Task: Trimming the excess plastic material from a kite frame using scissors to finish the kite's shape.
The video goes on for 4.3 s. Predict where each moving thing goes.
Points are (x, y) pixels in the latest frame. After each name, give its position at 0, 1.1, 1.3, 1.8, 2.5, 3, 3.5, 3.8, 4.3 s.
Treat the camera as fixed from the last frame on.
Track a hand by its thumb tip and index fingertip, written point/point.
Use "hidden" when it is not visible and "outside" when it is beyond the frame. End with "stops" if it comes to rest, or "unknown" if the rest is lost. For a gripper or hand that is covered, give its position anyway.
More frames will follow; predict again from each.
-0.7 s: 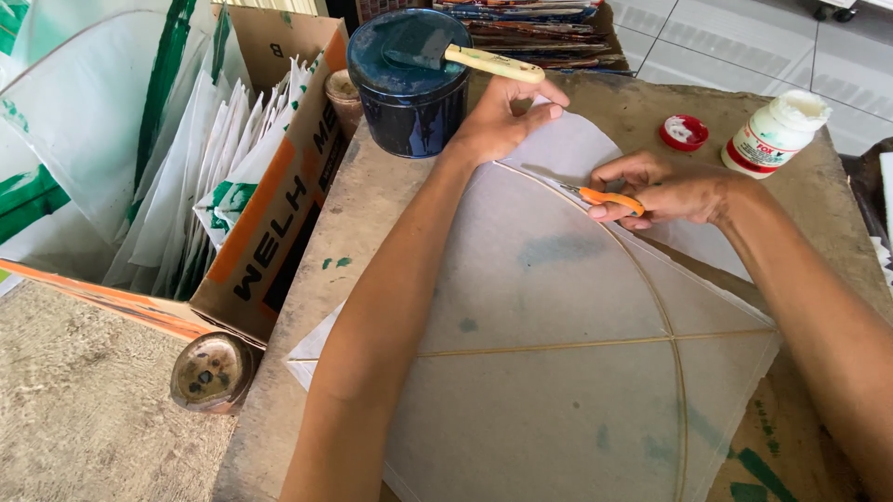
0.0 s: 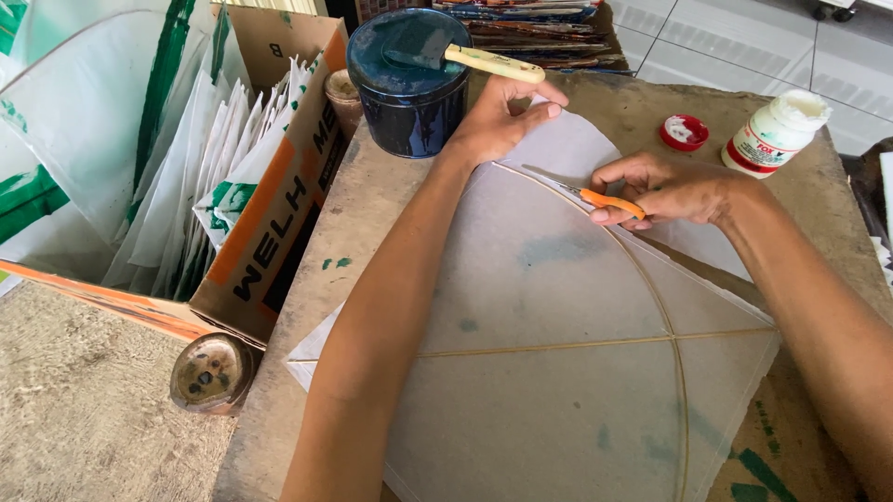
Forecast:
orange-handled scissors: (592, 197) (583, 192) (582, 192) (579, 188) (580, 190) (578, 190) (573, 187) (567, 185) (566, 183)
right hand: (588, 224)/(614, 225) (580, 217)/(600, 221) (578, 218)/(603, 219) (575, 214)/(603, 214) (575, 215)/(602, 218) (576, 218)/(604, 216) (569, 212)/(594, 214) (563, 209)/(592, 210) (564, 207)/(588, 210)

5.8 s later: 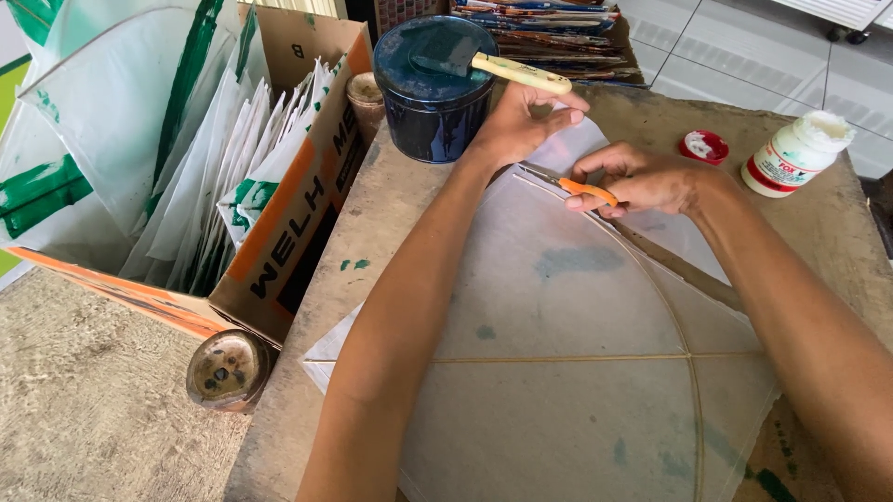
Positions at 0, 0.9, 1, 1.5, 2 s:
orange-handled scissors: (569, 185) (666, 204) (681, 208) (749, 211) (786, 216)
translucent white plastic strip: (580, 148) (639, 211) (646, 207) (669, 201) (707, 201)
left hand: (584, 114)/(589, 108) (596, 157)/(605, 117) (588, 157)/(618, 123) (594, 132)/(633, 130) (647, 149)/(671, 140)
right hand: (566, 209)/(576, 214) (658, 233)/(668, 223) (666, 239)/(688, 225) (714, 250)/(743, 238) (742, 246)/(772, 229)

